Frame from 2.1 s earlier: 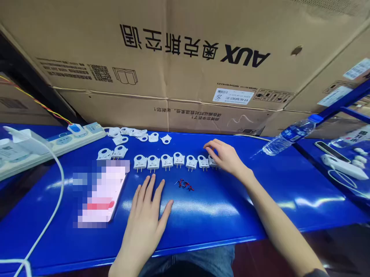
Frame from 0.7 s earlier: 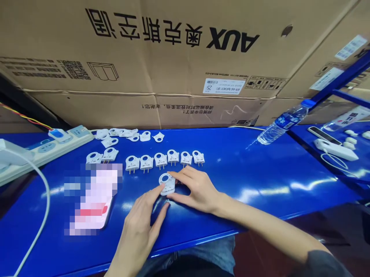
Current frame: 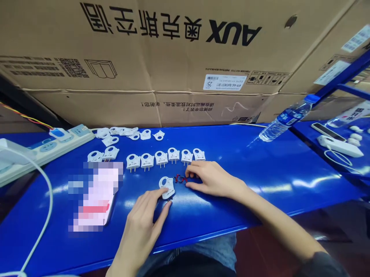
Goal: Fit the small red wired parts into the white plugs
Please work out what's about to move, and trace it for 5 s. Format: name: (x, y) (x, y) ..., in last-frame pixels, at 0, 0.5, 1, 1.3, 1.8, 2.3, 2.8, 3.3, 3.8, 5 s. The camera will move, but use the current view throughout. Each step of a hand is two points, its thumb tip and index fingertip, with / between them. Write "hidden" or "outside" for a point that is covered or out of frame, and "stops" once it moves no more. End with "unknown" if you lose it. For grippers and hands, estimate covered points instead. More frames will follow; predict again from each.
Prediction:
white plug with ring: (167, 187) (168, 192) (168, 191) (169, 190) (169, 192) (169, 192) (169, 193) (171, 193) (172, 191) (175, 188)
small red wired part: hidden hidden (184, 180) (181, 182) (176, 184) (171, 187) hidden hidden hidden hidden
right hand: (187, 184)/(188, 179) (186, 179)/(189, 182) (188, 183)/(188, 186) (178, 186)/(173, 183) (173, 190)/(168, 190) (175, 187)/(169, 185) (172, 193)/(168, 194) (172, 191)/(169, 189) (169, 197)/(167, 182) (176, 196)/(167, 177)

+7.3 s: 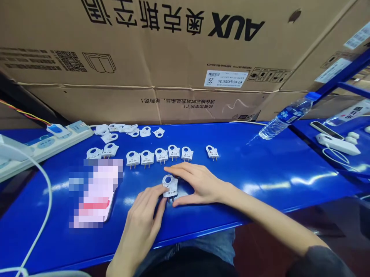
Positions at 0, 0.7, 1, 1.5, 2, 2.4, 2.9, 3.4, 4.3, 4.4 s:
white plug with ring: (170, 185) (168, 184) (170, 185) (173, 186) (173, 190) (174, 190) (174, 189) (172, 187) (187, 161) (194, 154)
small red wired part: hidden hidden (178, 172) (174, 182) hidden hidden hidden (169, 187) (184, 161) hidden
left hand: (165, 199)/(169, 189) (164, 198)/(170, 188) (163, 199)/(170, 189) (165, 200)/(172, 190) (166, 201)/(174, 192) (167, 201)/(173, 193) (166, 201)/(171, 193) (165, 200)/(169, 193) (167, 200)/(166, 182) (168, 200)/(167, 182)
right hand: (172, 205)/(164, 170) (184, 179)/(182, 176) (183, 172)/(180, 172) (176, 182)/(174, 182) (173, 189)/(170, 189) (174, 188)/(171, 187) (174, 191)/(171, 186) (176, 201)/(165, 178) (187, 173)/(182, 152) (194, 163)/(190, 144)

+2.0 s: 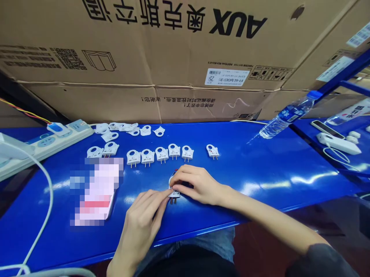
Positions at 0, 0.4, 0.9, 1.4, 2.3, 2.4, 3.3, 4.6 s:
white plug with ring: (174, 189) (175, 189) (174, 188) (172, 186) (187, 160) (195, 152) hidden (202, 150)
white plug with ring: (187, 152) (187, 152) (187, 152) (187, 152) (187, 152) (187, 152) (187, 152) (168, 182)
small red wired part: hidden hidden hidden (169, 186) (184, 159) hidden hidden hidden
left hand: (166, 199)/(175, 190) (167, 199)/(174, 192) (167, 199)/(172, 192) (165, 199)/(169, 192) (167, 199)/(167, 180) (168, 199)/(168, 181) (169, 199)/(170, 181) (162, 196)/(165, 185)
right hand: (173, 188)/(170, 188) (175, 187)/(172, 186) (174, 189)/(171, 185) (177, 199)/(165, 176) (187, 172)/(183, 151) (194, 162)/(190, 143) (188, 166)/(184, 144) (185, 179)/(183, 174)

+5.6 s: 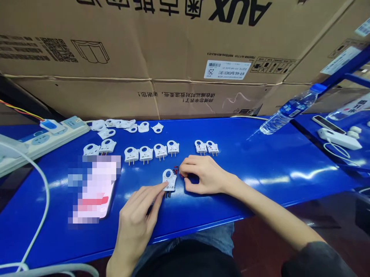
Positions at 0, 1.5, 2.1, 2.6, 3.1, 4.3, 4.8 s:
white plug with ring: (169, 180) (172, 183) (174, 184) (175, 185) (173, 183) (188, 147) (185, 147)
right hand: (187, 178)/(185, 179) (178, 180)/(174, 181) (179, 180)/(176, 182) (176, 182)/(172, 181) (175, 182)/(171, 174) (193, 154)/(188, 133) (190, 153)/(187, 128)

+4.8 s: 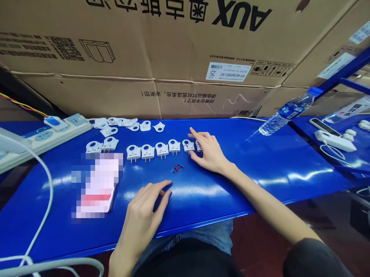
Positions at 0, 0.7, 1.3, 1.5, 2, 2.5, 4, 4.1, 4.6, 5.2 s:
white plug with ring: (174, 146) (174, 146) (168, 160) (167, 168) (165, 176) (169, 177) (172, 179) stops
left hand: (169, 194)/(173, 182) (171, 194)/(172, 183) (165, 190)/(159, 170) (164, 191)/(163, 172) (160, 189)/(163, 180) (163, 190)/(166, 180) (165, 191)/(168, 183) stops
right hand: (191, 152)/(189, 128) (175, 156)/(171, 132) (170, 177)/(165, 146) (168, 185)/(163, 154) (180, 163)/(175, 155) (181, 167)/(178, 164) (179, 166)/(175, 167) (176, 171)/(174, 171) (170, 180)/(172, 178) (175, 176)/(168, 169)

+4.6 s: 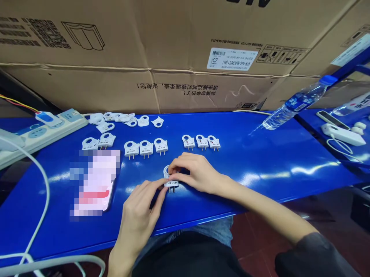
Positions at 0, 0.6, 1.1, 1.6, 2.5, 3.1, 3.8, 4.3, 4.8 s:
white plug with ring: (171, 178) (171, 177) (169, 175) (169, 175) (166, 165) (176, 143) stops
white plug with ring: (161, 145) (161, 145) (161, 145) (161, 145) (161, 145) (161, 145) (161, 145) (165, 155) (161, 172)
left hand: (166, 190)/(170, 180) (164, 190)/(168, 180) (164, 188)/(166, 179) (164, 188)/(165, 178) (163, 187)/(162, 172) (165, 187)/(162, 172) (165, 188)/(163, 172) (161, 186)/(153, 167) (158, 185)/(160, 177)
right hand: (169, 178)/(171, 175) (174, 174)/(166, 167) (172, 188)/(163, 173) (173, 184)/(165, 175) (174, 172)/(167, 158) (181, 147)/(176, 133) (163, 157)/(158, 131) (167, 168)/(162, 138) (167, 188)/(158, 157)

